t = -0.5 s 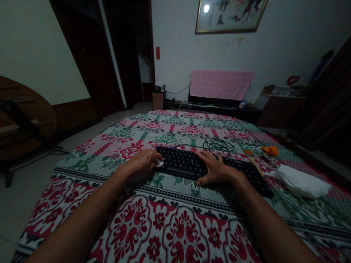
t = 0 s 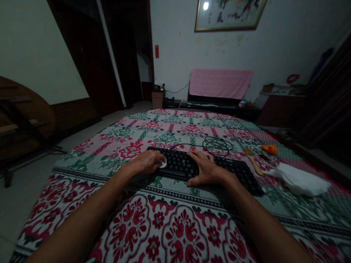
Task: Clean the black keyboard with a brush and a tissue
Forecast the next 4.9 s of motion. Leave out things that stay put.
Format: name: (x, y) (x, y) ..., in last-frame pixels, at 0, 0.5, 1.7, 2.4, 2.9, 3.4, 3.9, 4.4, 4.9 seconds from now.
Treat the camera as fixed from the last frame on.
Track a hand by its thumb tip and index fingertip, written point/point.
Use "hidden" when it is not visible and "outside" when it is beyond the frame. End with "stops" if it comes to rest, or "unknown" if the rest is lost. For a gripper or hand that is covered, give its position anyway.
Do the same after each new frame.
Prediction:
small white tissue wad: (163, 164) (168, 165) (168, 160) (166, 157) (162, 153) (162, 152) (168, 149) (173, 150) (175, 153)
left hand: (158, 163)/(164, 162) (162, 165)/(167, 165) (163, 161)/(168, 160) (160, 158)/(165, 157) (157, 154)/(163, 152) (157, 153)/(164, 152) (162, 149)/(170, 150) (168, 150)/(174, 148) (171, 153)/(178, 151)
right hand: (189, 187)/(187, 154) (189, 187)/(187, 154) (189, 187)/(187, 154) (189, 186)/(187, 154) (189, 186)/(187, 154) (188, 187)/(187, 154) (189, 187)/(188, 153) (189, 187)/(187, 153) (185, 171)/(186, 150)

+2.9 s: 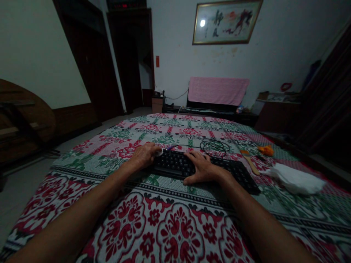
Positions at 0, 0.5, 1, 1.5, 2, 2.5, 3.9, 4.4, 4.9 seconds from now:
small white tissue wad: (160, 153) (160, 152) (166, 149) (171, 150) (172, 152) (179, 152) (177, 147) (177, 149) (176, 152)
left hand: (155, 154)/(161, 152) (155, 153)/(161, 152) (160, 149)/(168, 150) (166, 149)/(172, 148) (169, 152)/(175, 150) (173, 145)/(176, 140) (165, 150)/(167, 152) (165, 150)/(167, 154) unknown
right hand: (186, 185)/(185, 153) (185, 186)/(185, 154) (186, 185)/(185, 154) (186, 185)/(185, 153) (182, 170)/(184, 150) (185, 154)/(178, 150) (182, 147)/(178, 146) (183, 149)/(178, 151) (182, 153)/(180, 155)

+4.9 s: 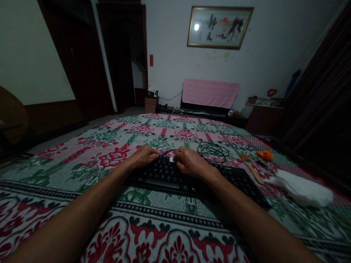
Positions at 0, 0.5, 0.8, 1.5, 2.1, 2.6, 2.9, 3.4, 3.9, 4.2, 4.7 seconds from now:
small white tissue wad: (172, 159) (169, 158) (164, 158) (168, 162) (161, 163) (158, 163) (157, 165) (156, 170) (157, 171) (151, 173) (152, 174)
right hand: (179, 160)/(175, 162) (175, 158)/(172, 161) (172, 159)/(166, 159) (173, 163)/(168, 163) (169, 164)/(161, 165) (167, 163)/(159, 164) (166, 166)/(160, 168) (165, 169)/(157, 172) (163, 170)/(156, 173) (159, 173)/(153, 178) (160, 174)/(153, 178)

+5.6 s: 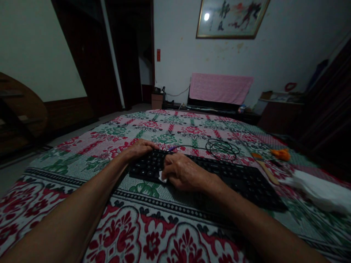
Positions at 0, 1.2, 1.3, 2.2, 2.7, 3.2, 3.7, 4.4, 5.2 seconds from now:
small white tissue wad: (162, 176) (166, 170) (162, 173) (167, 166) (170, 161) (174, 158) (176, 158) (179, 151) (188, 152)
left hand: (151, 151)/(158, 150) (155, 152)/(165, 152) (155, 152)/(164, 152) (155, 152)/(165, 152) (155, 152)/(165, 153) (155, 152)/(164, 152) (152, 152)/(160, 150) stops
right hand: (168, 175)/(162, 180) (177, 170)/(167, 174) (174, 173)/(164, 177) (179, 167)/(171, 168) (180, 163)/(172, 165) (182, 159)/(175, 160) (183, 157)/(176, 158) (187, 152)/(180, 152) (190, 151)/(184, 152)

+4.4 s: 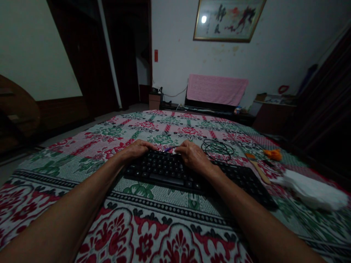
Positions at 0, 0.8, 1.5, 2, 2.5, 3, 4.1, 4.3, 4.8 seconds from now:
small white tissue wad: (175, 151) (184, 153) (169, 155) (185, 153) (183, 155) (188, 157) (185, 159) (179, 155) (183, 157)
left hand: (147, 154)/(157, 153) (147, 154)/(157, 152) (147, 153)/(156, 152) (146, 153)/(156, 152) (166, 152)/(169, 155) (166, 155)/(169, 157) (169, 155)/(170, 159) stops
right hand: (182, 152)/(176, 153) (185, 152)/(180, 152) (174, 154)/(169, 156) (188, 154)/(182, 155) (189, 156)/(182, 157) (195, 157)/(188, 158) (190, 157)/(185, 158) (187, 156)/(180, 156) (190, 156)/(183, 157)

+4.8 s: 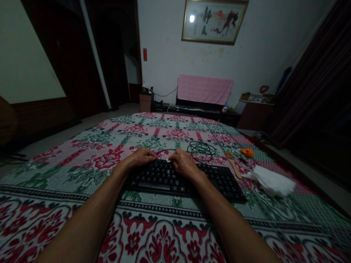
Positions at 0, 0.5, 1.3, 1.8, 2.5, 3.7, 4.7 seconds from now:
small white tissue wad: (169, 160) (173, 161) (175, 161) (177, 164) (173, 163) (174, 167) (172, 172)
left hand: (155, 160)/(158, 163) (156, 160)/(157, 161) (152, 161)/(158, 163) (149, 159)/(155, 161) (139, 160)/(141, 158) (155, 159)/(160, 159) (155, 160)/(160, 159)
right hand: (175, 160)/(170, 160) (180, 161)/(174, 161) (181, 162)/(175, 162) (180, 163)/(178, 166) (177, 163)/(173, 164) (181, 170)/(175, 168) (179, 175)/(172, 174)

